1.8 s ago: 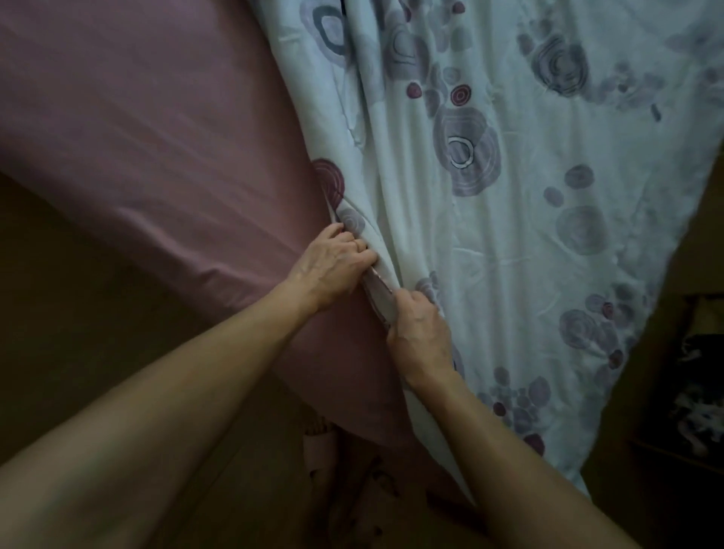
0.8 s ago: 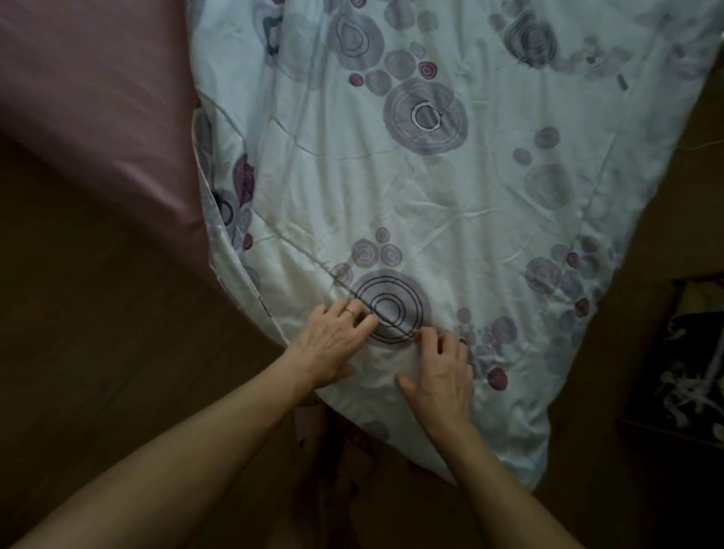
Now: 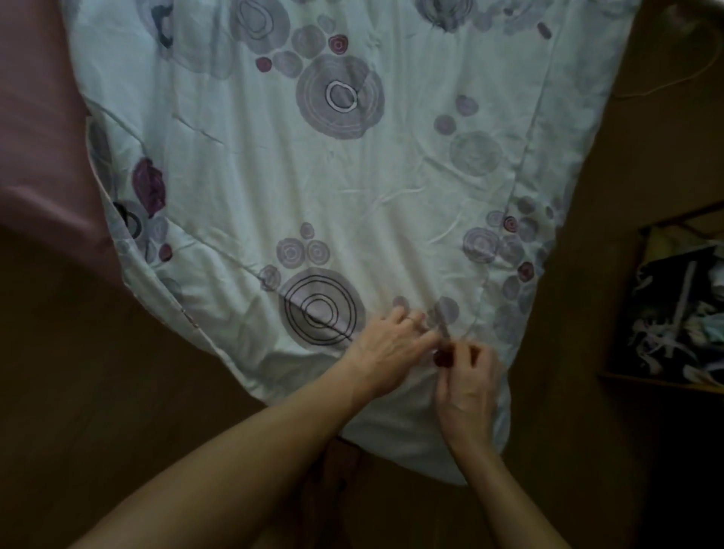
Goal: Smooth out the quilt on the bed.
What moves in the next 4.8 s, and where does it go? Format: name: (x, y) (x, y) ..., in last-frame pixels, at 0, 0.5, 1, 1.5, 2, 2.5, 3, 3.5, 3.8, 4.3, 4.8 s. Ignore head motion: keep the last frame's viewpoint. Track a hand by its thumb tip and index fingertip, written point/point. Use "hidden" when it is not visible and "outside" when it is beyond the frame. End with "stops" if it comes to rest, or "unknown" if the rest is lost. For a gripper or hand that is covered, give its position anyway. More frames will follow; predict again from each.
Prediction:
white quilt with purple and gray circles: (345, 187) (348, 205) (355, 217) (348, 220) (349, 168) (331, 96) (254, 32) (241, 23) outside outside outside
left hand: (419, 349)/(437, 330) (471, 374)/(481, 363) (475, 409)/(506, 368) (465, 443)/(500, 404) (359, 335)/(361, 289) (118, 196)/(137, 172) (108, 148)/(125, 157) (92, 126)/(119, 121) (126, 38)/(140, 45) (99, 24)/(100, 19) (45, 38)/(55, 52)
right hand: (446, 362)/(451, 349) (501, 373)/(517, 376) (497, 427)/(504, 388) (494, 473)/(498, 427) (372, 355)/(394, 295) (201, 242)/(213, 199) (98, 213)/(126, 199) (122, 171)/(130, 166) (194, 100)/(183, 100) (137, 51)/(136, 54) (61, 84)/(92, 86)

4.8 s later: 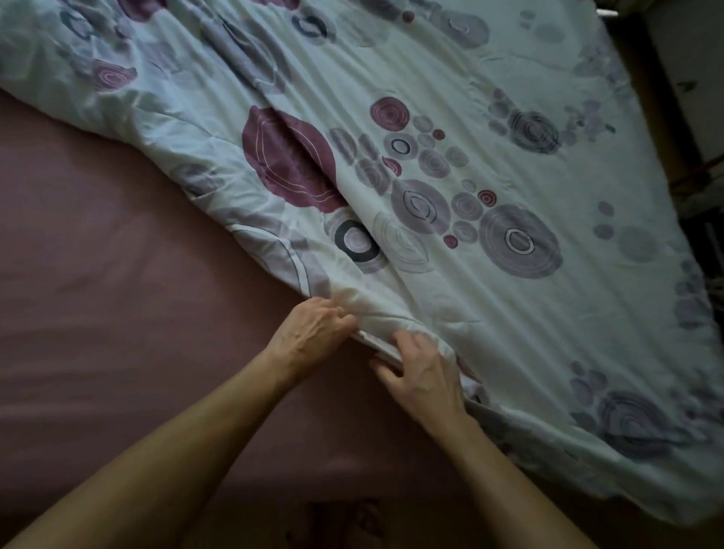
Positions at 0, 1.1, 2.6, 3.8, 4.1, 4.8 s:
white quilt with purple and gray circles: (452, 187) (403, 208) (397, 252) (307, 214) (277, 188) (277, 205)
left hand: (348, 326)/(349, 331) (325, 361)/(331, 311) (317, 405)/(323, 399) (162, 284)/(188, 257) (138, 304)/(135, 296) (179, 329)/(197, 281)
right hand: (381, 359)/(392, 344) (354, 399)/(387, 329) (342, 445)/(339, 425) (202, 351)/(224, 293) (187, 352)/(189, 339) (201, 350)/(216, 311)

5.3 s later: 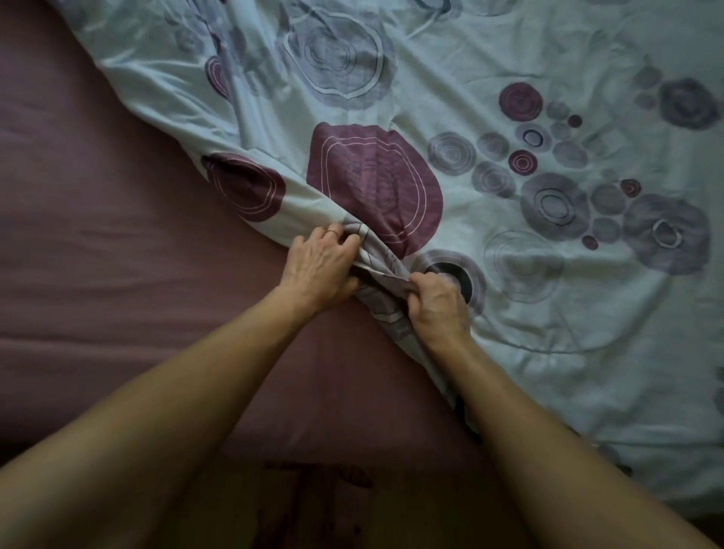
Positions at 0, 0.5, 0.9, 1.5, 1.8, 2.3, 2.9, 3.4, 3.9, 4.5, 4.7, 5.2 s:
white quilt with purple and gray circles: (469, 175) (412, 159) (357, 157) (337, 166) (314, 176) (323, 210) (312, 239) (315, 233) (284, 248) (241, 250) (244, 256) (244, 231)
left hand: (359, 275)/(350, 245) (318, 278)/(323, 270) (269, 332)/(264, 304) (205, 332)/(220, 307) (245, 378)/(253, 360) (210, 442)/(216, 427) (231, 404)/(248, 390) (181, 502)/(173, 471) (181, 462)/(166, 454) (151, 421)/(151, 425) (152, 377)/(157, 374) outside/(29, 521)
right hand: (412, 288)/(408, 290) (331, 316)/(344, 321) (308, 347)/(305, 331) (305, 429)/(302, 393) (282, 440)/(288, 380) (271, 490)/(276, 467) (276, 475)/(274, 468) (262, 513)/(261, 490) (203, 471)/(197, 450) (214, 487)/(201, 470) (242, 471)/(228, 468) (179, 518)/(184, 491)

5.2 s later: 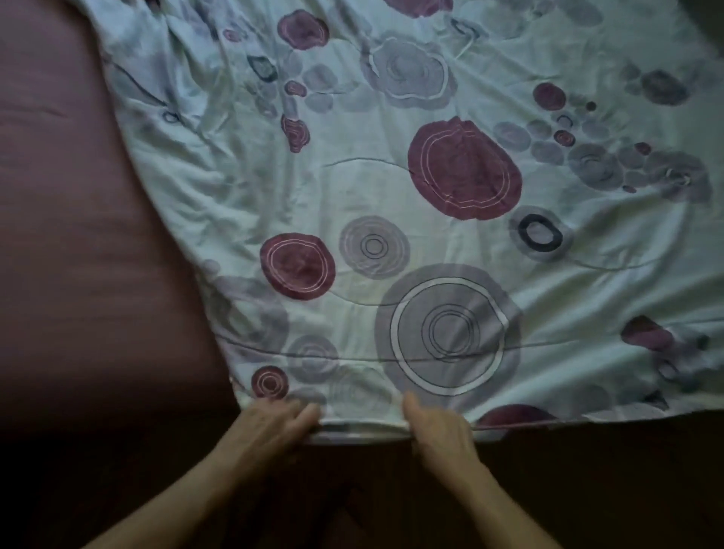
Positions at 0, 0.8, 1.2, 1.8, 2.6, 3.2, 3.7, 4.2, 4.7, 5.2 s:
white quilt with purple and gray circles: (436, 187) (351, 146) (335, 151) (298, 119) (249, 135) (161, 112) (161, 139) (112, 133) (117, 111) (47, 71)
left hand: (301, 464)/(308, 431) (215, 283)/(235, 270) (171, 365)/(187, 354) (151, 231)/(157, 220) (85, 340)/(75, 325) (27, 242)/(26, 229) outside outside (14, 229)/(27, 208) outside
right hand: (408, 421)/(402, 403) (341, 333)/(326, 322) (282, 409)/(285, 356) (273, 313)/(270, 314) (102, 359)/(113, 304) (102, 321)/(93, 327) (78, 390)/(111, 352) (14, 220)/outside (37, 196)/(43, 197) outside

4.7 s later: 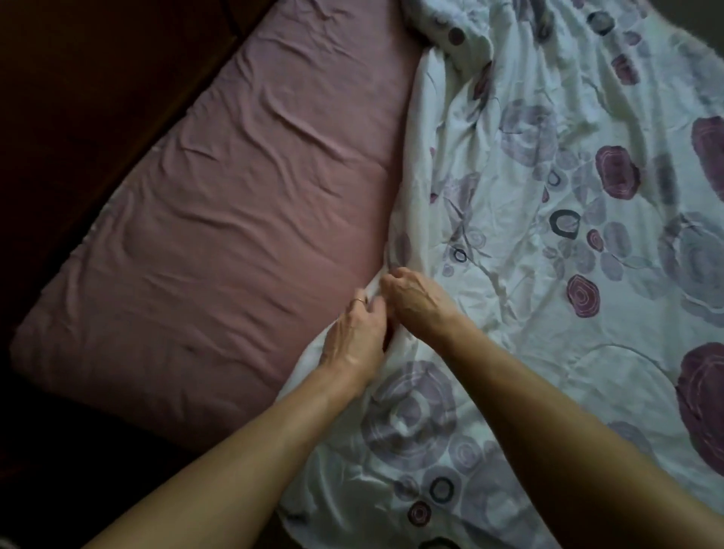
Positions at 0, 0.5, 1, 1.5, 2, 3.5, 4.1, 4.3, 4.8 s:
white quilt with purple and gray circles: (549, 289) (527, 238) (456, 222) (445, 204) (358, 166) (294, 226) (283, 228) (281, 225) (271, 228)
left hand: (368, 323)/(377, 299) (305, 306)/(303, 285) (212, 259)/(210, 271) (258, 262)/(239, 235) (114, 214)/(118, 209) (121, 367)/(63, 345) (86, 357)/(98, 353) (81, 361)/(92, 358) outside
right hand: (391, 292)/(385, 286) (343, 251)/(330, 244) (308, 209)/(292, 212) (307, 210)/(292, 196) (191, 144)/(168, 137) (153, 226)/(140, 222) (141, 260)/(126, 260) (133, 261)/(124, 266) (106, 247)/(106, 250)

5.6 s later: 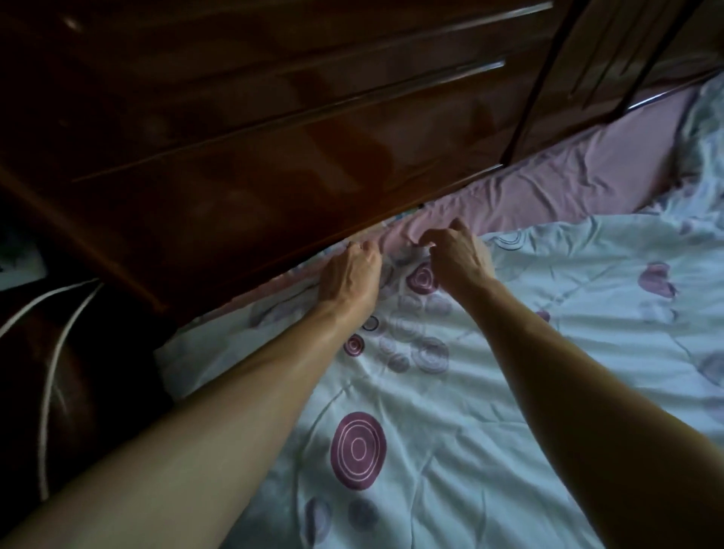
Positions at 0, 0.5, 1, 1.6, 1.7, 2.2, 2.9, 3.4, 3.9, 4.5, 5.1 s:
white quilt with purple and gray circles: (475, 379) (481, 356) (567, 297) (627, 260) (633, 257) (633, 253) (620, 277) (634, 257) (646, 241) (644, 228) (644, 217)
left hand: (364, 253)/(366, 246) (373, 234)/(378, 223) (381, 248)/(390, 229) (492, 198)/(496, 184) (490, 203)/(498, 174) (494, 194)/(499, 176) (589, 222)/(601, 186) (602, 215)/(618, 179) (623, 198)/(627, 165) (626, 184)/(632, 148) (628, 174)/(624, 138)
right hand: (430, 251)/(419, 236) (443, 198)/(434, 200) (451, 216)/(435, 201) (524, 200)/(519, 194) (526, 203)/(520, 195) (515, 179)/(506, 168) (649, 168)/(631, 167) (645, 122)/(644, 105) (692, 141)/(685, 134) (685, 94)/(677, 95) (621, 128)/(633, 116)

